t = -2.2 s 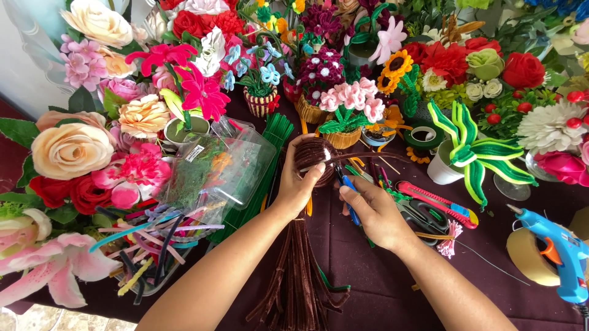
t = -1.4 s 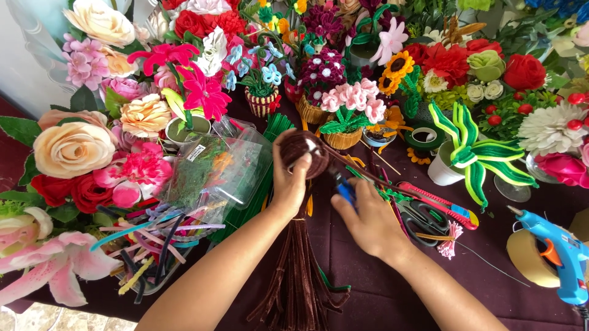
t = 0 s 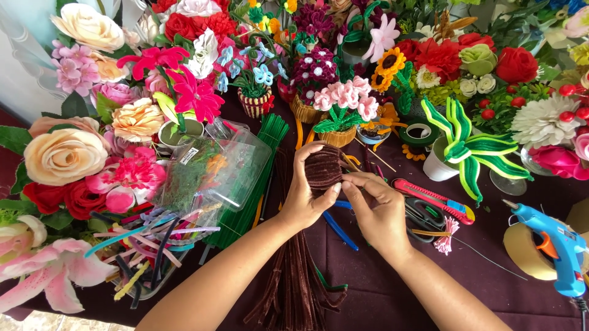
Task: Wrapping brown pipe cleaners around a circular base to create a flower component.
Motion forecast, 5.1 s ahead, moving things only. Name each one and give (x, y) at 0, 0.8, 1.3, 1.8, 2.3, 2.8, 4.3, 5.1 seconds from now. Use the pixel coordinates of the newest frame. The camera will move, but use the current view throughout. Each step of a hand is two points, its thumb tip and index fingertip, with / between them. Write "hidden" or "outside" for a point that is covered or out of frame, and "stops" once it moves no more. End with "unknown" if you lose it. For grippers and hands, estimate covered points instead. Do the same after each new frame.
round white base wrapped in brown pipe cleaners: (323, 168) (328, 170) (300, 153) (308, 157) (322, 163) (323, 167) (322, 159) (331, 165)
single brown pipe cleaner: hidden hidden (353, 161) (365, 150) (349, 174) hidden (348, 180) (348, 184)
left hand: (341, 186)/(323, 148) (344, 190)/(330, 150) (293, 148)/(287, 129) (304, 154)/(301, 131) (349, 188)/(319, 134) (336, 187)/(333, 144) (345, 183)/(319, 134) (334, 181)/(329, 139)
right hand: (343, 183)/(342, 182) (343, 186)/(344, 186) (354, 168)/(355, 152) (374, 160)/(366, 152) (359, 173)/(356, 169) (355, 184)/(354, 183) (349, 178)/(345, 172) (343, 184)/(348, 182)

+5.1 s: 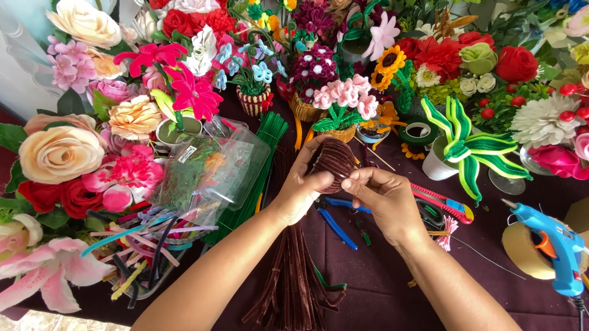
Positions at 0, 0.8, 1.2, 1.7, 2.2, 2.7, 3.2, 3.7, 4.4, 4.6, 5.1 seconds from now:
round white base wrapped in brown pipe cleaners: (331, 164) (330, 173) (310, 156) (301, 153) (304, 157) (307, 158) (309, 159) (303, 157) (317, 160) (319, 161) (322, 162)
blue-handled wire cutters: (335, 214) (335, 214) (335, 214) (346, 181) (339, 184) (339, 186) (340, 187) (341, 184) (337, 206) stops
single brown pipe cleaner: (348, 182) (365, 161) (374, 150) (354, 128) (359, 133) (363, 143) (368, 140) (354, 167) (334, 206) stops
left hand: (334, 179)/(329, 137) (337, 183)/(339, 150) (315, 148)/(317, 138) (300, 148)/(307, 142) (308, 154)/(298, 139) (315, 161)/(303, 138) (317, 161)/(304, 139) (307, 155)/(293, 136) (330, 172)/(312, 138) (333, 178)/(317, 139) (335, 180)/(319, 142)
right hand: (342, 183)/(348, 181) (342, 186)/(342, 183) (328, 239)/(338, 199) (347, 193)/(348, 178) (339, 190)/(330, 186) (338, 187)/(327, 189) (337, 185)/(334, 202) (333, 189)/(340, 180) (346, 171)/(340, 165) (342, 170)/(337, 169) (342, 171)/(344, 171)

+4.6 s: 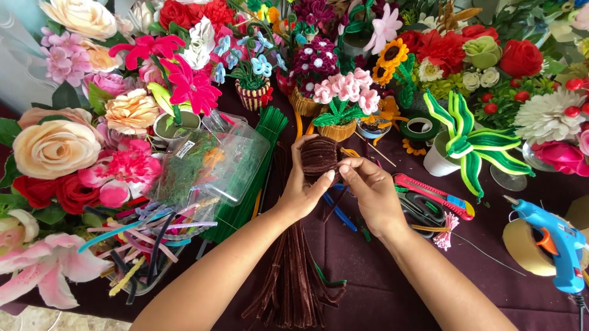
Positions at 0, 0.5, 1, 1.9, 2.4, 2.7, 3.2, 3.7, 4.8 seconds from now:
round white base wrapped in brown pipe cleaners: (319, 157) (322, 159) (322, 159) (303, 148) (325, 155) (335, 170) stops
single brown pipe cleaner: (334, 203) (334, 203) (334, 203) (325, 209) (355, 170) hidden hidden hidden hidden
left hand: (333, 175)/(317, 135) (335, 177)/(319, 138) (337, 177)/(319, 138) (290, 141)/(310, 135) (338, 175)/(322, 125) (345, 183)/(343, 142) (337, 187)/(342, 147) (335, 187)/(345, 150) (342, 182)/(339, 155)
right hand: (343, 167)/(337, 165) (342, 167)/(344, 168) (337, 174)/(340, 167) (327, 207)/(330, 206) (355, 171)/(361, 152) (349, 180)/(346, 150) (342, 184)/(344, 159) (343, 180)/(346, 163) (343, 184)/(343, 159)

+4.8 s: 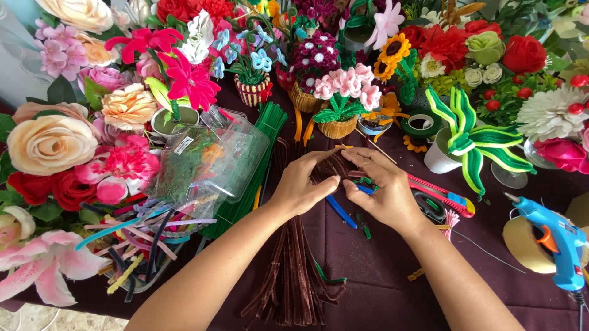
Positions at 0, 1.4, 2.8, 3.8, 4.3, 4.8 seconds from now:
round white base wrapped in brown pipe cleaners: (334, 169) (333, 171) (324, 156) (331, 161) (317, 148) (321, 149)
left hand: (342, 179)/(339, 151) (337, 182)/(341, 153) (331, 179)/(330, 135) (336, 182)/(343, 144) (335, 170)/(309, 124) (332, 173)/(314, 127)
right hand: (343, 181)/(344, 155) (343, 180)/(340, 157) (351, 171)/(353, 173) (347, 177)/(347, 176) (347, 170)/(339, 168) (344, 172)/(345, 169)

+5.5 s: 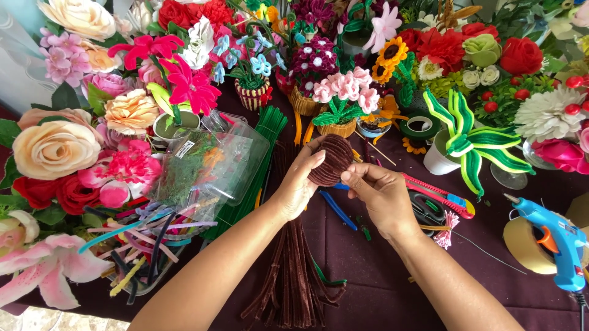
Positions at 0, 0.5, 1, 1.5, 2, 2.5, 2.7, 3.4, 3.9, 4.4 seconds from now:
round white base wrapped in brown pipe cleaners: (329, 160) (328, 170) (309, 155) (301, 151) (302, 153) (305, 155) (305, 156) (295, 149) (309, 157) (320, 165)
blue-handled wire cutters: (337, 200) (337, 200) (337, 200) (343, 183) (339, 178) (338, 182) (338, 183) (338, 179) (337, 205) (337, 205)
single brown pipe cleaner: hidden hidden (343, 144) (334, 134) (339, 135) (345, 138) (345, 139) hidden hidden hidden
left hand: (324, 153)/(330, 137) (340, 190)/(343, 143) (314, 158)/(313, 132) (308, 154)/(303, 131) (312, 158)/(301, 132) (317, 162)/(305, 135) (318, 162)/(306, 135) (306, 152)/(290, 127) (324, 171)/(307, 132) (336, 184)/(323, 143)
right hand: (340, 172)/(342, 173) (341, 184)/(338, 180) (326, 200)/(345, 198) (342, 197)/(347, 170) (341, 185)/(328, 172) (341, 182)/(329, 184) (338, 179)/(328, 189) (332, 189)/(344, 167) (343, 173)/(337, 166) (344, 174)/(346, 170)

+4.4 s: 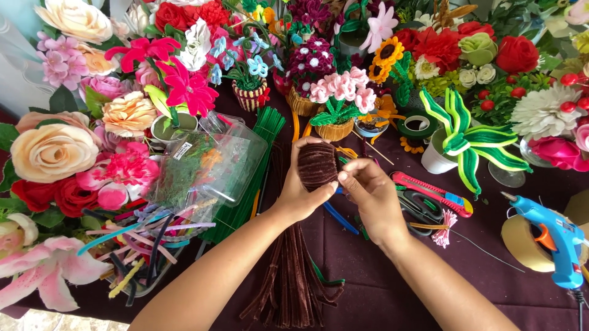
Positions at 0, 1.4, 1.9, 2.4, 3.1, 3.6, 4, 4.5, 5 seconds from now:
round white base wrapped in brown pipe cleaners: (318, 165) (315, 165) (316, 166) (317, 165) (327, 195) (329, 208) (323, 174) (348, 161) (348, 164)
left hand: (333, 184)/(320, 144) (334, 175)/(317, 144) (332, 173)/(321, 144) (332, 171)/(322, 144) (317, 148)/(349, 194) (335, 166)/(349, 214) (311, 142)/(339, 168) (325, 151)/(338, 144) (336, 157)/(339, 149)
right hand: (341, 174)/(343, 170) (329, 186)/(330, 181) (329, 185)/(332, 181) (328, 183)/(330, 183) (335, 185)/(331, 180) (337, 191)/(336, 187) (330, 198)/(341, 170) (370, 162)/(361, 142) (347, 165)/(353, 136)

